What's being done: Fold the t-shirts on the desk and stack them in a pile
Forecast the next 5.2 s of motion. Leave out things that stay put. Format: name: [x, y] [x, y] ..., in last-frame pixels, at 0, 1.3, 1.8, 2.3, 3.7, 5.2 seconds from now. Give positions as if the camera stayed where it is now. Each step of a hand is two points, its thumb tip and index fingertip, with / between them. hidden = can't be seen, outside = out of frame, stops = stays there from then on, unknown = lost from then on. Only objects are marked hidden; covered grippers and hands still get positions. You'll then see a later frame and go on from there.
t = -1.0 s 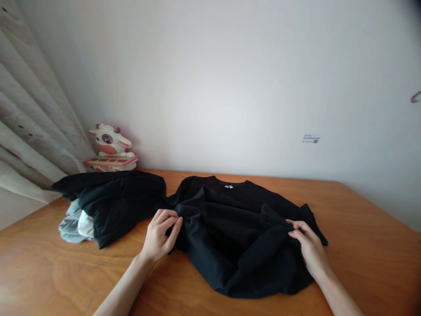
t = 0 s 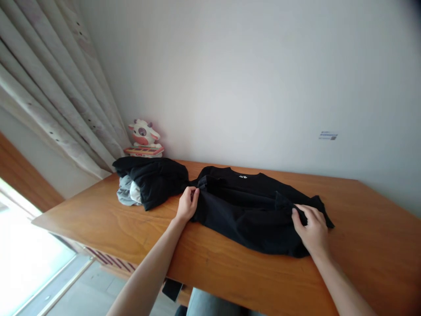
black t-shirt with pink and white chest print: [250, 211] [248, 213] [246, 214] [250, 212] [252, 202] [249, 182]
left hand: [198, 190]/[198, 192] [199, 176]/[196, 189] [210, 211]/[203, 205] [197, 182]/[204, 182] [208, 199]/[205, 189] [195, 184]/[194, 185]
right hand: [294, 210]/[293, 206] [289, 205]/[293, 204] [306, 190]/[307, 192] [298, 194]/[293, 201] [288, 203]/[291, 196] [311, 191]/[310, 193]

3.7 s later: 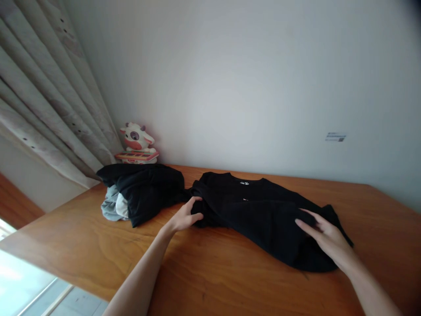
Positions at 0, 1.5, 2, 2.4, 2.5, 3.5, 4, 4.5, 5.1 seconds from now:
black t-shirt with pink and white chest print: [257, 215] [253, 193] [250, 235] [254, 237] [255, 237] [254, 244] [255, 243] [250, 246] [248, 242]
left hand: [205, 212]/[202, 199] [190, 195]/[189, 196] [184, 214]/[189, 204] [190, 246]/[202, 225] [190, 219]/[196, 216] [178, 194]/[176, 198] [219, 230]/[215, 212] [226, 212]/[222, 203] [228, 218]/[223, 203]
right hand: [300, 217]/[301, 207] [329, 204]/[325, 205] [332, 238]/[327, 235] [338, 243]/[340, 247] [334, 230]/[337, 236] [352, 259]/[334, 248] [321, 253]/[321, 254] [339, 230]/[349, 236] [339, 216]/[347, 224]

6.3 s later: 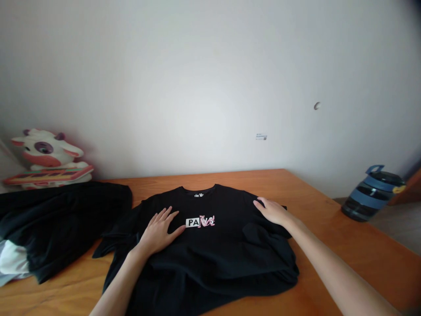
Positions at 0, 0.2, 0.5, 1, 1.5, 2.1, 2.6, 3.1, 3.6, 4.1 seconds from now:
black t-shirt with pink and white chest print: [203, 246] [203, 246] [204, 243] [204, 242] [204, 242] [197, 247] [198, 249] [199, 244] [199, 243] [195, 240]
left hand: [184, 227]/[178, 212] [184, 226]/[178, 209] [181, 206]/[174, 199] unknown
right hand: [255, 201]/[255, 200] [245, 196]/[252, 195] [239, 198]/[248, 194] [243, 196]/[248, 194] [222, 208]/[224, 211] [223, 265]/[225, 257] [195, 253]/[203, 250] [146, 234]/[146, 233] [133, 247]/[137, 232] [141, 213]/[142, 210]

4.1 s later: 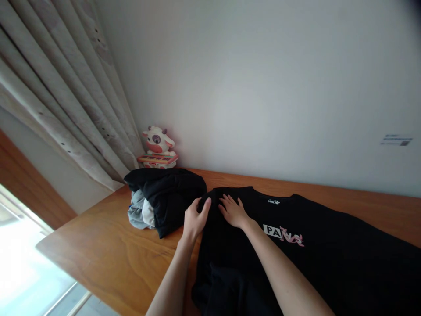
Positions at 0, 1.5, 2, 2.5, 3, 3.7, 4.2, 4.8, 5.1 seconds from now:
black t-shirt with pink and white chest print: [284, 259] [290, 263] [295, 263] [291, 261] [282, 254] [272, 251] [276, 256] stops
left hand: [209, 202]/[207, 199] [229, 248]/[239, 233] [240, 220]/[243, 219] [261, 217]/[246, 199] [251, 213]/[238, 195] [250, 205]/[234, 191] [253, 211]/[238, 196] [260, 206]/[254, 199] [330, 245]/[323, 230]
right hand: [220, 205]/[218, 201] [259, 214]/[259, 214] [259, 223]/[264, 217] [262, 226]/[270, 219] [276, 220]/[283, 217] [284, 209]/[289, 203] [312, 218]/[312, 213] [353, 243]/[359, 232] [354, 242]/[360, 232]

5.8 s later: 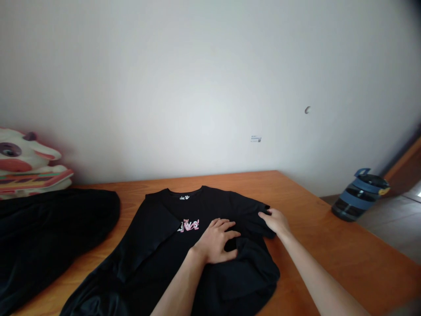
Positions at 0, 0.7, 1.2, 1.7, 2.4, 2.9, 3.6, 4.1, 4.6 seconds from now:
left hand: [237, 251]/[242, 234] [221, 214]/[212, 203] [213, 217]/[209, 204] [221, 225]/[224, 218] [232, 230]/[226, 219] [241, 248]/[228, 218] [231, 231]/[217, 212] [228, 237]/[221, 211] [233, 232]/[217, 212]
right hand: [261, 211]/[263, 212] [236, 238]/[234, 224] [233, 202]/[228, 201] [225, 199]/[222, 196] [264, 267]/[268, 273] [236, 233]/[234, 233] [212, 197]/[214, 193] [182, 196]/[185, 198] [218, 190]/[216, 188]

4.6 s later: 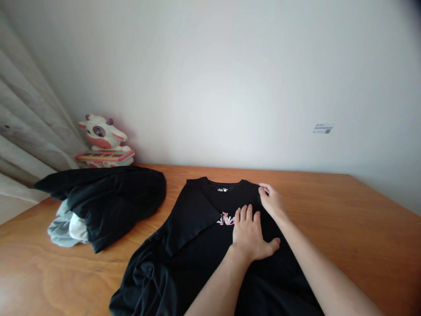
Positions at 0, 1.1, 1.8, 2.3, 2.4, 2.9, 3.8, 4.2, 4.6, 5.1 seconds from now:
black t-shirt with pink and white chest print: [224, 245] [227, 244] [228, 224] [227, 215] [228, 215] [230, 217] [229, 220] [227, 222] [228, 230] [231, 241]
left hand: [282, 242]/[259, 212] [199, 223]/[200, 209] [206, 202]/[202, 191] [207, 196]/[203, 188] [207, 196]/[204, 188] [197, 189]/[198, 199] [172, 233]/[174, 225] [155, 236]/[160, 231] [160, 258]/[164, 247] [142, 290]/[135, 298]
right hand: [261, 187]/[258, 184] [252, 213]/[256, 206] [247, 193]/[253, 187] [246, 182]/[246, 183] [246, 187]/[244, 189] [266, 248]/[272, 229] [280, 250]/[274, 238] [297, 253]/[292, 246] [294, 257]/[294, 238] [329, 291]/[331, 282]

